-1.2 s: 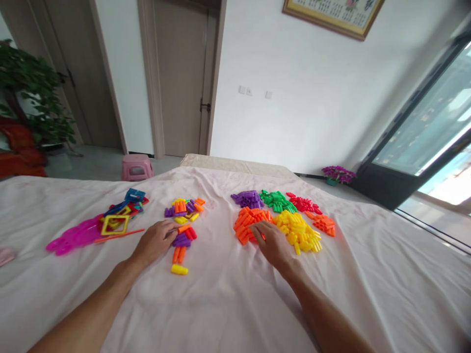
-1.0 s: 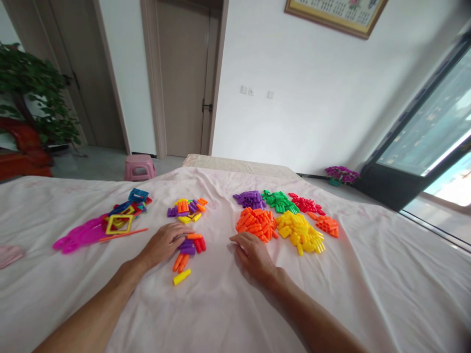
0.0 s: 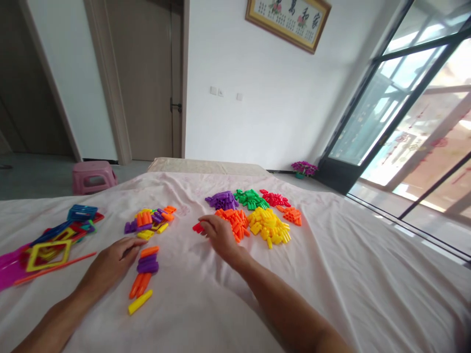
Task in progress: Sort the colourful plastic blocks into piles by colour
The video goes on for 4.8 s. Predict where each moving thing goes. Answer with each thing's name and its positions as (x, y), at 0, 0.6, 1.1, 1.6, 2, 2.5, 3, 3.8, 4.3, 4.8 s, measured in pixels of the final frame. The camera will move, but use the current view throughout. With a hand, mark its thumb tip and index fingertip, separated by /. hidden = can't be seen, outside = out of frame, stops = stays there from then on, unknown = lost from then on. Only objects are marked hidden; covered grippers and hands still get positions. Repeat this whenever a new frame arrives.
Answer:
red block: (199, 228) (292, 198) (287, 196) hidden hidden hidden hidden hidden hidden hidden
purple block: (148, 268) (148, 268) (148, 268) (148, 268) (148, 268) (148, 268) (174, 262) (229, 187) hidden hidden
right hand: (203, 223)/(198, 222) (294, 198)/(293, 196) (289, 198)/(288, 199) (284, 191)/(281, 190) (216, 222)/(210, 220) (156, 263)/(149, 261) (174, 267)/(173, 260) (229, 190)/(228, 189) (231, 188)/(229, 187) (156, 250)/(148, 250)

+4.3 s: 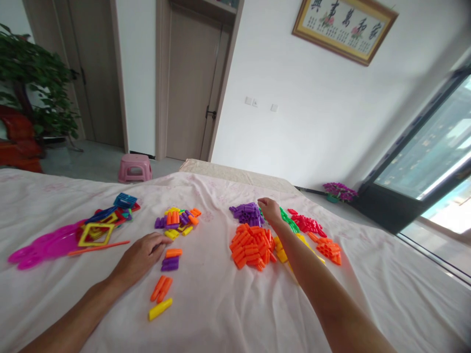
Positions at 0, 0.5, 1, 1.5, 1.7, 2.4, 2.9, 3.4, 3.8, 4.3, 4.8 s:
purple block: (170, 264) (170, 264) (178, 255) (232, 209) (234, 211) hidden hidden hidden hidden hidden hidden
orange block: (174, 253) (174, 253) (174, 253) (174, 253) (174, 253) (172, 249) (195, 246) (304, 235) (325, 250) hidden hidden
left hand: (166, 244)/(173, 243) (163, 241)/(171, 240) (163, 240)/(170, 239) (162, 241)/(170, 239) (162, 240)/(169, 239) (163, 241)/(170, 239) (162, 241)/(170, 239) (163, 244)/(169, 242) (164, 243)/(169, 244) (164, 244)/(169, 243) (156, 234)/(162, 225)
right hand: (260, 202)/(257, 201) (182, 255)/(175, 253) (180, 259)/(174, 253) (234, 210)/(231, 207) (238, 212)/(237, 211) (174, 253)/(177, 243) (191, 256)/(192, 246) (305, 238)/(302, 230) (324, 240)/(323, 239) (316, 232)/(312, 227) (214, 278)/(202, 275)

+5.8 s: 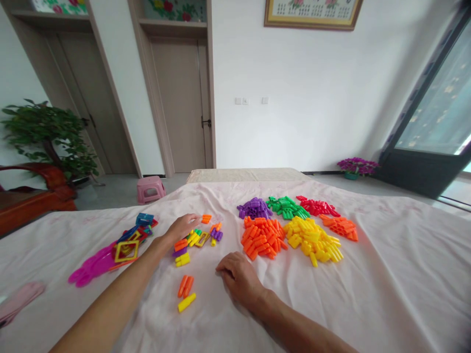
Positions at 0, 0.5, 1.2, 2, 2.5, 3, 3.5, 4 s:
purple block: (217, 235) (217, 235) (217, 235) (217, 235) (217, 241) (200, 248) (218, 232) (245, 202)
orange block: (216, 227) (216, 227) (216, 227) (216, 227) (213, 234) (231, 247) (250, 260) (271, 275)
orange block: (181, 244) hidden hidden hidden hidden (191, 246) (184, 245) (167, 247)
yellow frame tile: (202, 239) (202, 239) (198, 235) (156, 242) (156, 242) (156, 242) (156, 242) hidden
left hand: (201, 220)/(203, 221) (208, 232)/(207, 231) (202, 236)/(197, 235) (175, 248)/(179, 246) (173, 249)/(180, 247) (186, 251)/(189, 239) (183, 249)/(182, 248) (172, 242)/(176, 233)
right hand: (224, 273)/(216, 274) (225, 274)/(217, 274) (226, 274)/(217, 275) (225, 276)/(214, 272) (222, 243)/(214, 237) (198, 251)/(197, 244) (217, 232)/(216, 229) (248, 201)/(247, 200)

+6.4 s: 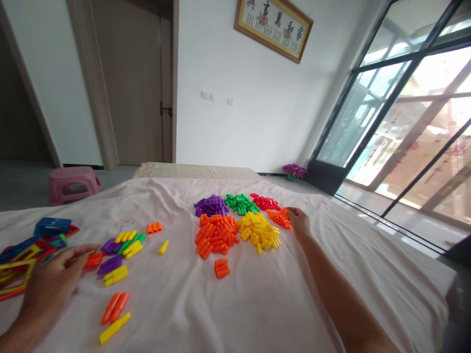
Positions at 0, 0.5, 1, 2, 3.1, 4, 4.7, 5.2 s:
orange triple block: (154, 228) (154, 228) (154, 228) (155, 229) (293, 227) stops
orange block: hidden hidden (93, 259) (92, 259) hidden (97, 269) stops
yellow double block: (132, 250) (132, 250) (132, 250) (132, 250) (132, 250) (135, 259) (233, 216) hidden
right hand: (288, 212)/(286, 209) (300, 222)/(295, 218) (276, 206)/(273, 200) (157, 233)/(154, 224) (294, 224)/(292, 212) (135, 263)/(128, 261) (232, 216)/(233, 210) (275, 219)/(271, 215)

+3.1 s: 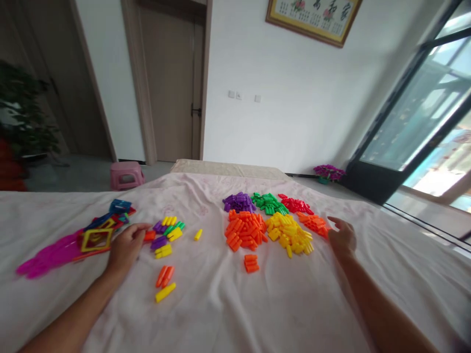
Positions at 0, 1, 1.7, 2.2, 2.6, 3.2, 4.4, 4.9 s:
long yellow block: (166, 292) (166, 292) (166, 292) (166, 292) (166, 292) (166, 292) (281, 246) hidden
yellow double block: (174, 234) (176, 241) (262, 214) hidden hidden hidden hidden hidden
yellow frame tile: hidden hidden (140, 230) (134, 231) (130, 232) (125, 233) stops
right hand: (330, 230)/(328, 217) (177, 245)/(171, 243) (262, 214)/(262, 209) (308, 223)/(303, 218) (306, 221)/(302, 215) (187, 276)/(174, 278) (288, 248)/(281, 242) (266, 234)/(262, 235)

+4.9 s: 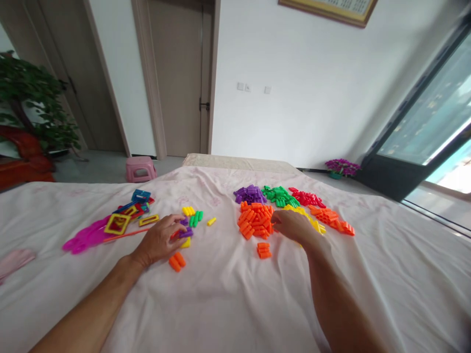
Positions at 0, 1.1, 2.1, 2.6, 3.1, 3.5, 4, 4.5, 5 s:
yellow double block: (185, 243) (198, 245) (224, 227) (296, 212) hidden hidden hidden hidden hidden
left hand: (186, 237)/(185, 233) (196, 248)/(195, 243) (190, 234)/(191, 235) (168, 224)/(168, 225) (168, 225)/(171, 222) (159, 225)/(166, 212) (167, 219)/(163, 209) (167, 215)/(161, 205) (163, 210)/(162, 210)
right hand: (279, 225)/(275, 226) (221, 250)/(210, 243) (227, 232)/(219, 223) (300, 216)/(297, 214) (298, 214)/(296, 217) (246, 223)/(244, 230) (220, 243)/(218, 248) stops

